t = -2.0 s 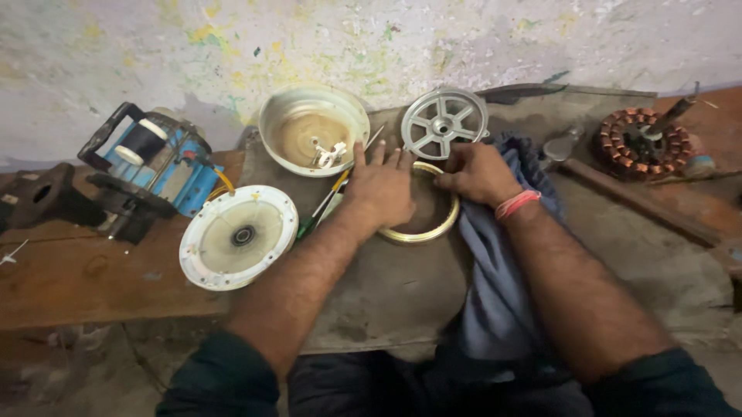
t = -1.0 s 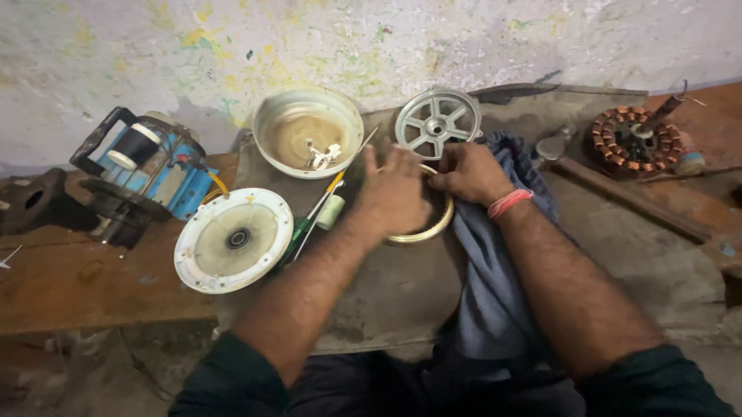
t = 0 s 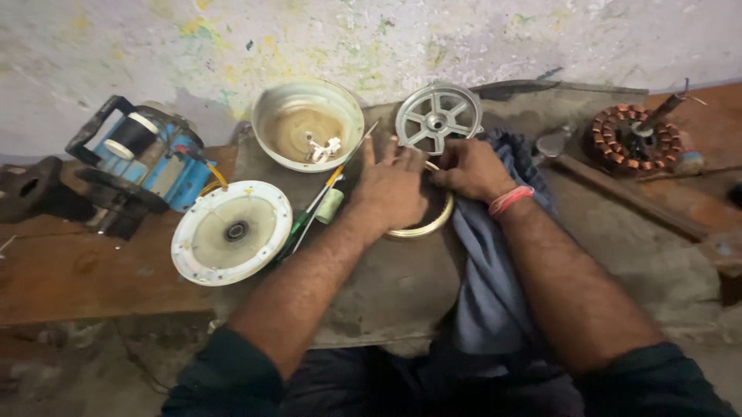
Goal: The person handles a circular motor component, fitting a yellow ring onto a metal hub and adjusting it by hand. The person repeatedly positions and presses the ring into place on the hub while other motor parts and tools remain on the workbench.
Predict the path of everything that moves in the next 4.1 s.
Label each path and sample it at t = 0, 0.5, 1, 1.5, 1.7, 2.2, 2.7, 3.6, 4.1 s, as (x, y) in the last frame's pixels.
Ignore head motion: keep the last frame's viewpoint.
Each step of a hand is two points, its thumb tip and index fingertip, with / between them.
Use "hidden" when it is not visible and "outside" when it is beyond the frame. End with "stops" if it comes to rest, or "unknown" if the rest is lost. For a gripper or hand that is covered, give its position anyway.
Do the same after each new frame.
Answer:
small brown sandpaper piece: hidden (378, 121) (465, 162) hidden hidden hidden hidden hidden hidden
left hand: (423, 201)/(420, 152) (373, 138)/(366, 129) (377, 163)/(362, 156) (366, 194)/(358, 185) (364, 195)/(357, 186) (365, 196)/(358, 182) (363, 195)/(352, 167) (358, 192)/(347, 161) (363, 189)/(352, 160)
right hand: (438, 178)/(448, 167) (448, 143)/(451, 144) (478, 130)/(474, 132) (399, 143)/(395, 135) (392, 156)/(389, 145) (390, 175)/(384, 163) (379, 190)/(373, 180) (388, 181)/(385, 170) (381, 189)/(370, 176)

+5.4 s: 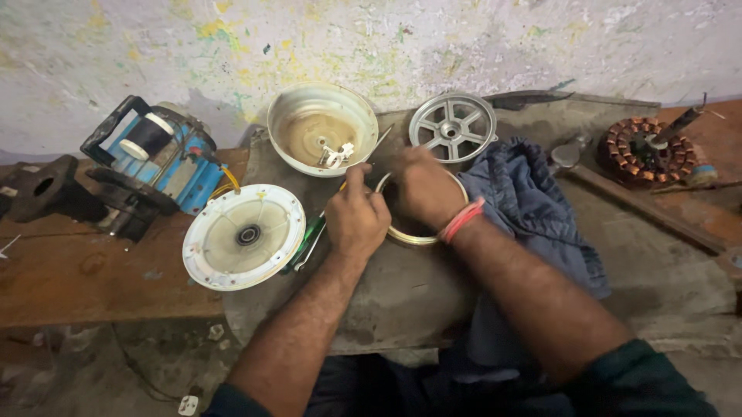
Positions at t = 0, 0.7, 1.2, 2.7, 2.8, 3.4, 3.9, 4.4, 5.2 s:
gold metal rotor ring: (422, 204) (420, 203) (424, 205) (427, 198) (427, 200) (431, 197) (429, 197) (431, 196) (426, 177)
small brown sandpaper piece: hidden hidden hidden (475, 113) (471, 114) (472, 114) (467, 116) (462, 120) (424, 132)
left hand: (372, 191)/(369, 165) (373, 190)/(369, 165) (375, 189)/(372, 165) (407, 171)/(406, 166) (407, 159)/(407, 160) (429, 148)/(425, 144) (421, 147)/(420, 148) (413, 129)/(420, 137) (392, 132)/(404, 134)
right hand: (397, 190)/(390, 176) (404, 186)/(403, 169) (394, 194)/(384, 176) (482, 115)/(476, 113) (476, 118)/(473, 117) (479, 116)/(474, 116) (476, 118)/(472, 118) (467, 122)/(463, 119) (425, 143)/(422, 123)

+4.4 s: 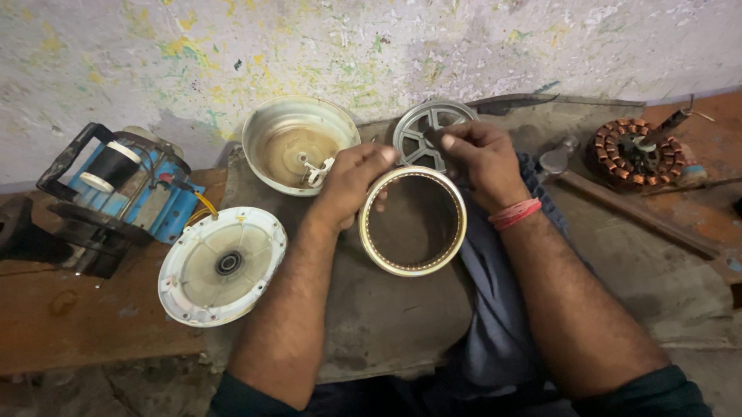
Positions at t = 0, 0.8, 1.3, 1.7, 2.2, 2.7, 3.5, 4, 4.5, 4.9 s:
gold metal rotor ring: (413, 221) (407, 201) (410, 200) (407, 201) (407, 201) (409, 203) (408, 201) (405, 201) (411, 192) (408, 192)
small brown sandpaper piece: (441, 139) (400, 157) hidden hidden hidden (371, 165) (389, 155) (400, 150) (416, 144) (411, 142)
left hand: (389, 153)/(398, 159) (369, 154)/(382, 156) (371, 154)/(381, 159) (367, 156)/(379, 159) (367, 158)/(385, 156) (363, 158)/(381, 153) (373, 146)/(390, 154) (376, 146)/(390, 145) (368, 148)/(387, 148) (368, 151)/(385, 149)
right hand: (445, 141)/(442, 137) (402, 168)/(397, 148) (394, 179)/(386, 151) (388, 176)/(387, 154) (400, 168)/(393, 148) (385, 186)/(377, 165) (420, 174)/(427, 154) (414, 162)/(406, 148) (416, 153)/(414, 138) (411, 154)/(402, 137)

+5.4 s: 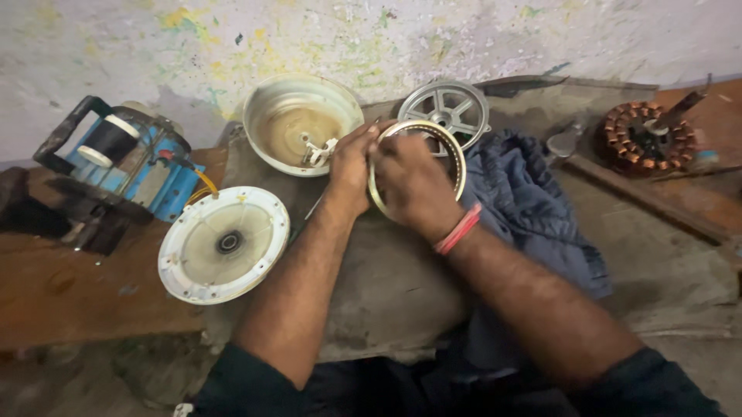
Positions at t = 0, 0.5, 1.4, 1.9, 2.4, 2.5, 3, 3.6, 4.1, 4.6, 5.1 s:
small brown sandpaper piece: hidden hidden (407, 126) hidden hidden hidden (405, 125) (405, 127) (377, 155) (418, 119) (443, 137)
left hand: (369, 140)/(388, 134) (378, 124)/(392, 129) (373, 134)/(392, 131) (374, 136)/(394, 130) (376, 128)/(390, 131) (371, 139)/(388, 135) (376, 130)/(388, 136) (374, 141)/(398, 129) (380, 129)/(392, 133) (376, 132)/(398, 129) (384, 132)/(395, 136)
right hand: (386, 170)/(377, 144) (392, 162)/(387, 148) (407, 145)/(398, 125) (396, 175)/(382, 148) (393, 161)/(389, 136) (388, 170)/(378, 146) (399, 154)/(399, 126) (400, 154)/(402, 130) (391, 171)/(380, 146) (418, 133)/(411, 116) (440, 140)/(442, 131)

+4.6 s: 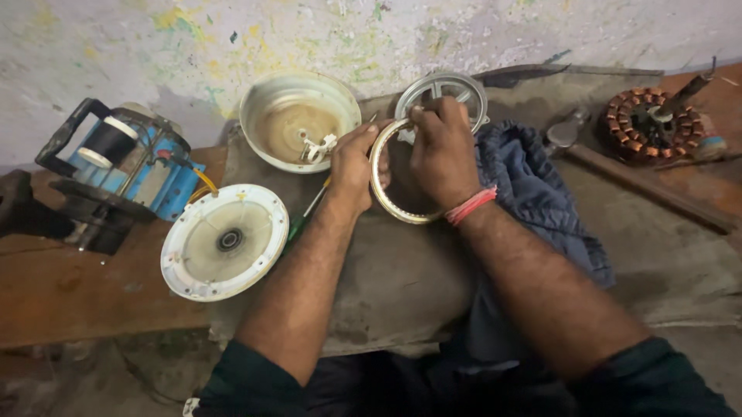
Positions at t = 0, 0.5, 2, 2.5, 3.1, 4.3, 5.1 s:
small brown sandpaper piece: (413, 114) (439, 131) (408, 121) (406, 111) (377, 127) (374, 124) (384, 120)
right hand: (413, 128)/(406, 111) (437, 135)/(438, 125) (417, 132)/(424, 124) (427, 137)/(416, 110) (395, 160)/(385, 126) (388, 161)/(378, 130) (387, 157)/(382, 127)

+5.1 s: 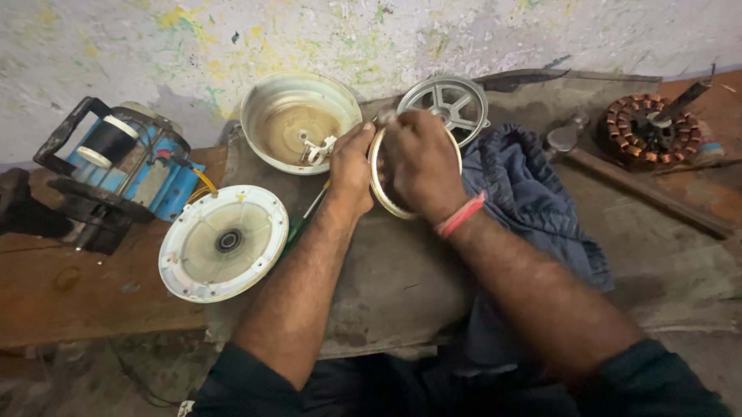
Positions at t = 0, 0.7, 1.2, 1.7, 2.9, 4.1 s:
small brown sandpaper piece: (386, 118) (385, 117) (378, 129) (408, 107) (415, 102) (364, 147)
right hand: (388, 156)/(384, 126) (391, 154)/(384, 125) (392, 161)/(376, 127) (428, 132)/(417, 106) (437, 128)/(422, 106) (384, 171)/(368, 146)

